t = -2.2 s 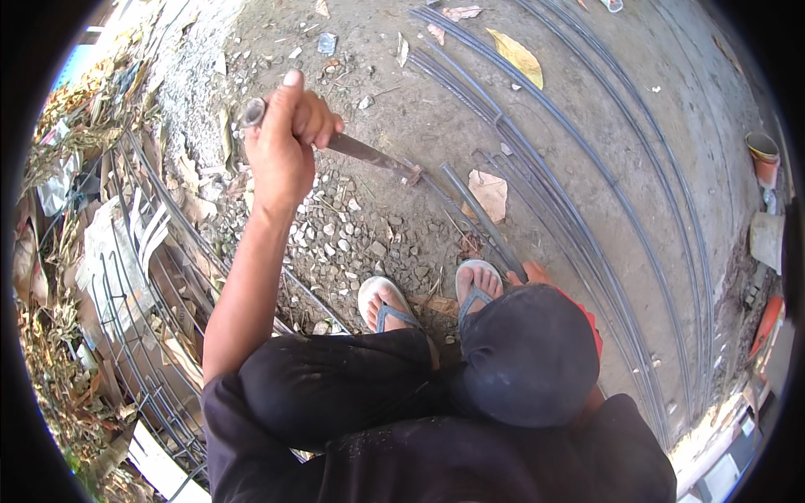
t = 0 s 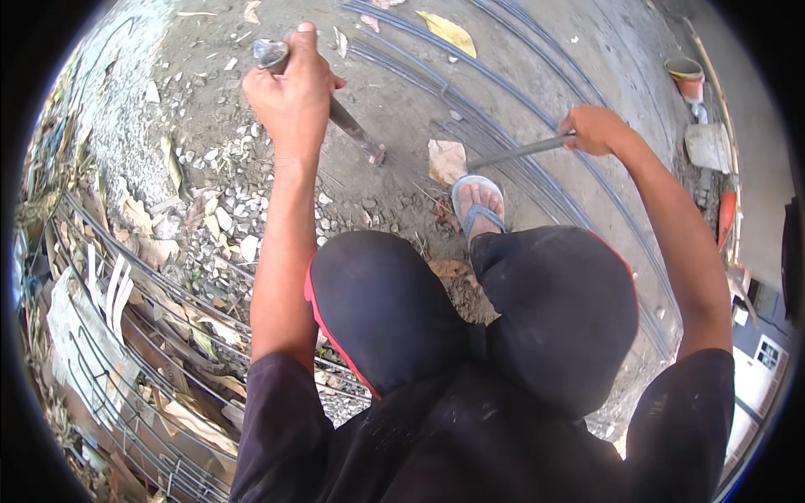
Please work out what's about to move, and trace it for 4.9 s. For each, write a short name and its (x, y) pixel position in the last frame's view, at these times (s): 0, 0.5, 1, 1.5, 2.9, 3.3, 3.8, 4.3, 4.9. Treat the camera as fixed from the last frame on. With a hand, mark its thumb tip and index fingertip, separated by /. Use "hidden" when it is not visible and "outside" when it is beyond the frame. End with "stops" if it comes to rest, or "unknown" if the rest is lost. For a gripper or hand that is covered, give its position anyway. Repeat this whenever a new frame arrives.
rusty pipe-handled rebar bender: (330, 109) (311, 100) (316, 88) (335, 85) (279, 67) (299, 61) (285, 68) (285, 63) (305, 60)
gray steel pipe: (526, 150) (491, 93) (425, 16) (301, 75) hidden (243, 81) (276, 87) hidden hidden
single rebar rod with hooked end: hidden (410, 139) (436, 87) (420, 58) hidden hidden hidden hidden hidden
left hand: (308, 27)/(326, 64) (296, 32)/(307, 74) (299, 36)/(314, 73) (258, 43)/(305, 68) (263, 17)/(301, 38) (268, 28)/(298, 45) (250, 33)/(288, 53) (255, 27)/(291, 48) (278, 22)/(306, 43)
right hand: (573, 143)/(574, 139) (514, 85)/(510, 83) (418, 19)/(434, 6) outside (182, 69)/(196, 65) (172, 76)/(192, 83) (188, 80)/(204, 77) (188, 87)/(204, 76) (202, 51)/(218, 53)

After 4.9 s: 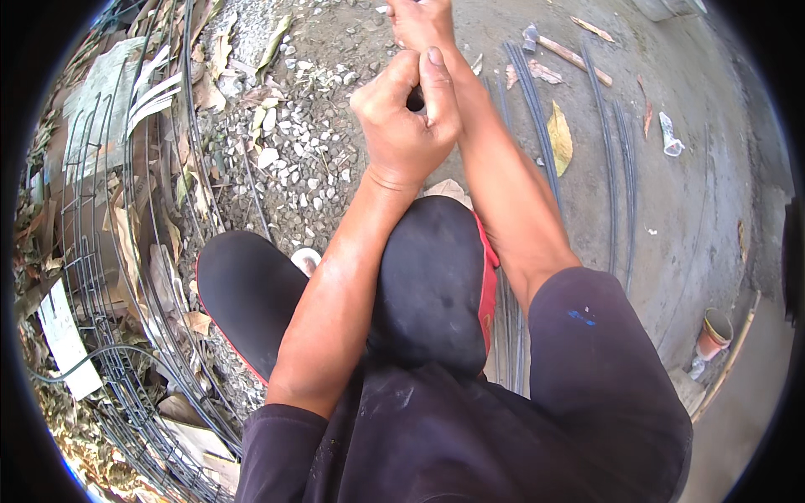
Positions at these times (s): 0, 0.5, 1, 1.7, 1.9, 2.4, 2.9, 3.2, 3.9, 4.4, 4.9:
rusty pipe-handled rebar bender: (416, 99) (410, 127) (404, 117) (419, 166) (412, 171) (421, 174) (421, 194) (433, 213) (390, 179) (132, 26) hidden
gray steel pipe: hidden (531, 217) (485, 204) (450, 229) (444, 232) (453, 247) (452, 269) (477, 247) (275, 493) outside (207, 407)
single rebar rod with hooked end: hidden hidden hidden hidden hidden (471, 452) (469, 446) (465, 427) (455, 379) stops
left hand: (426, 51)/(431, 85) (432, 75)/(430, 103) (422, 53)/(425, 60) (434, 184)/(436, 188) (426, 191)/(429, 201) (439, 200)/(449, 215) (435, 223)/(445, 247) (454, 240)/(459, 267) (322, 178)/(347, 168) (78, 95)/(89, 94) unknown
right hand: outside/(394, 4) (480, 155)/(493, 159) (467, 136)/(457, 116) (438, 262)/(454, 264) (428, 255)/(452, 261) (456, 267)/(482, 272) (444, 321)/(460, 325) (492, 278)/(506, 291) outside outside (131, 412)/(136, 410)

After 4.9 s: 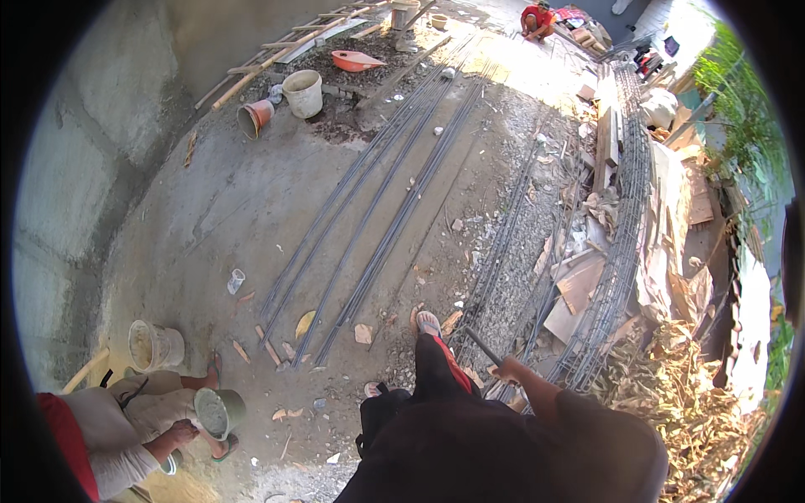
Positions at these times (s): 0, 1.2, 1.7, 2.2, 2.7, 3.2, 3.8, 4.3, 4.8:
rusty pipe-handled rebar bender: hidden hidden (245, 429) (256, 412) (273, 379) stops
gray steel pipe: (484, 348) (463, 390) (430, 430) (447, 400) (446, 355) (433, 332) stops
bundle of hooked rebar rods: (430, 174) (430, 174) (430, 174) (430, 174) (430, 174) (430, 174) (405, 237) (410, 236) (423, 257)
left hand: (365, 457)/(364, 458) (295, 454)/(296, 458) (246, 437)/(250, 442) (250, 430)/(252, 427) (263, 393)/(257, 389) (259, 398)/(253, 392) (258, 400)/(252, 395) (257, 402)/(251, 398) (255, 398)/(248, 391)
right hand: (502, 374)/(510, 372) (450, 417)/(456, 423) (420, 453)/(426, 460) (437, 420)/(443, 430) (432, 377)/(437, 382) (378, 319)/(379, 312) (359, 309)/(362, 299) (360, 308)/(365, 299) (396, 325)/(404, 321)

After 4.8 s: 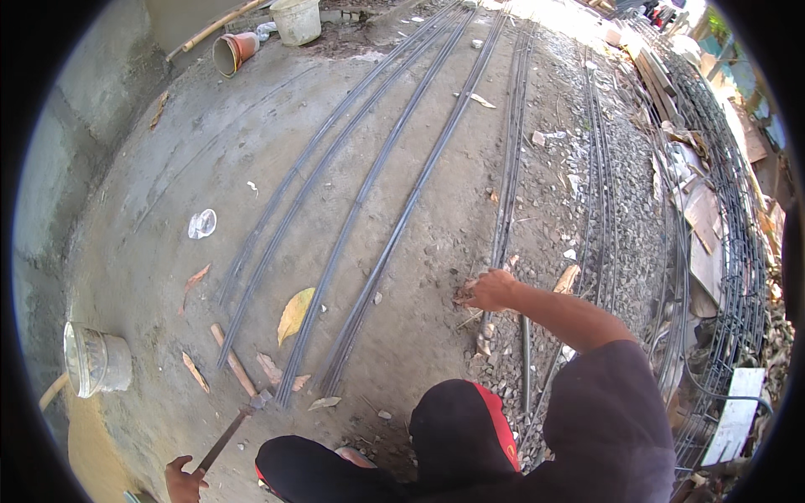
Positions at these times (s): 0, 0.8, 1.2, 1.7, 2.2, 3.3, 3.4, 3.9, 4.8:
rusty pipe-handled rebar bender: (220, 443) (213, 437) (208, 436) (210, 426) (209, 429) (203, 435) (211, 431) (206, 432) (204, 419)
gray steel pipe: (526, 362) (504, 337) (532, 339) (542, 347) (541, 343) (529, 334) stops
bundle of hooked rebar rods: (512, 157) (497, 219) (497, 219) (497, 219) (497, 219) hidden hidden hidden hidden
left hand: (198, 474)/(187, 460) (185, 460)/(174, 443) (180, 455)/(170, 439) (180, 445)/(168, 427) (182, 444)/(170, 427) (180, 444)/(167, 428) (185, 444)/(171, 428) (177, 448)/(165, 432) (168, 419)/(158, 410)
right hand: (466, 307)/(477, 299) (509, 369)/(524, 366) (530, 374)/(539, 371) (532, 375)/(548, 367) (534, 378)/(544, 373) (511, 357)/(523, 344) (499, 350)/(507, 336) (457, 307)/(458, 305) (419, 167)/(420, 170)

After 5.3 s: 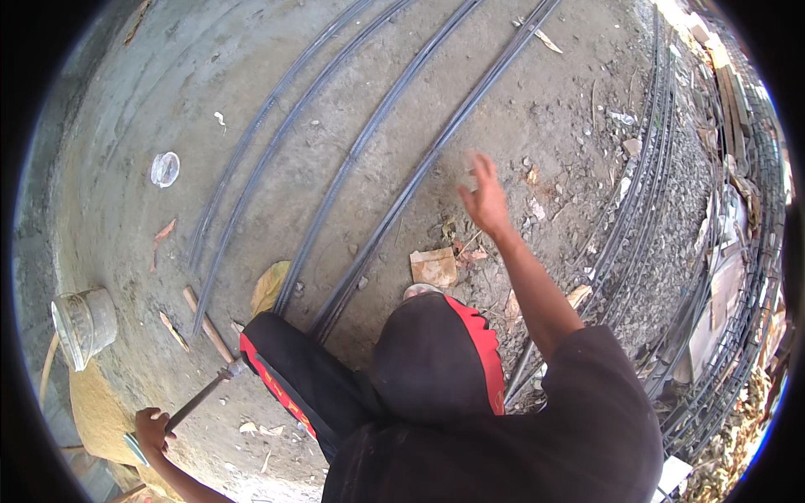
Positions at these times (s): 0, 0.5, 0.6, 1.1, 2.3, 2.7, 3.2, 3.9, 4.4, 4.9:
rusty pipe-handled rebar bender: (195, 401) (190, 405) (195, 407) (196, 411) (193, 405) (192, 391) (190, 405) (191, 405) (176, 392) (177, 384)
bundle of straight rebar rods: (447, 135) (447, 135) (447, 135) (447, 135) (465, 117) (461, 139) stops
left hand: (163, 416)/(156, 411) (161, 415)/(154, 411) (166, 422)/(162, 417) (167, 431)/(167, 429) (160, 418)/(159, 416) (156, 398)/(157, 404) (154, 417)/(157, 420) (160, 421)/(162, 425) (141, 394)/(143, 401) (141, 381)/(135, 372)
right hand: (462, 180)/(461, 167) (429, 146)/(431, 140) (446, 120)/(453, 122) (408, 147)/(410, 152) (455, 140)/(454, 136) (400, 142)/(403, 143) (521, 168)/(532, 169) (528, 262)/(531, 263) (597, 470)/(600, 471) (494, 388)/(512, 376)

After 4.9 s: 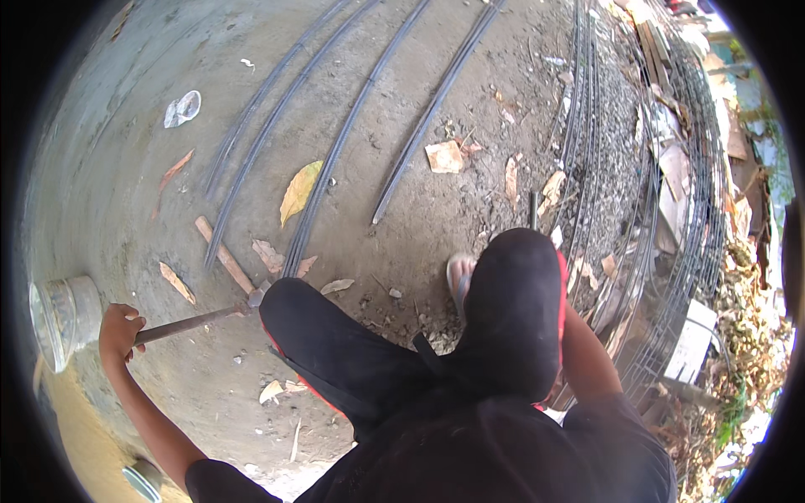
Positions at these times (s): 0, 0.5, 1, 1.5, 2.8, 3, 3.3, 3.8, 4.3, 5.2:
rusty pipe-handled rebar bender: (185, 324) (210, 363) (203, 351) (201, 360) (212, 347) (202, 361) (199, 364) (211, 358) (211, 364) (376, 443)
gray steel pipe: (533, 214) (533, 214) (533, 214) (533, 214) (533, 214) (533, 214) (533, 214) (530, 231) (533, 230) (548, 47)
bundle of straight rebar rods: (438, 101) (461, 61) (463, 65) (477, 56) (461, 62) (426, 104) stops
straight rebar rod: hidden hidden hidden (444, 77) (470, 113) stops
straight rebar rod: hidden hidden hidden hidden (443, 84) (429, 101) (446, 106) stops
left hand: (139, 323)/(130, 316) (174, 396)/(172, 397) (163, 374)/(159, 375) (166, 388)/(164, 391) (170, 391)/(170, 394) (166, 384)/(158, 383) (165, 388)/(159, 389) (184, 393)/(168, 387) (189, 393)/(174, 384) (397, 461)/(394, 469)
right hand: (520, 243)/(530, 234) (398, 205)/(401, 184) (413, 177)/(422, 185) (422, 170)/(420, 176) (389, 174)/(398, 176) (408, 175)/(414, 177) (429, 179)/(433, 181) (524, 246)/(542, 244) (544, 263)/(552, 268) (548, 87)/(554, 97)

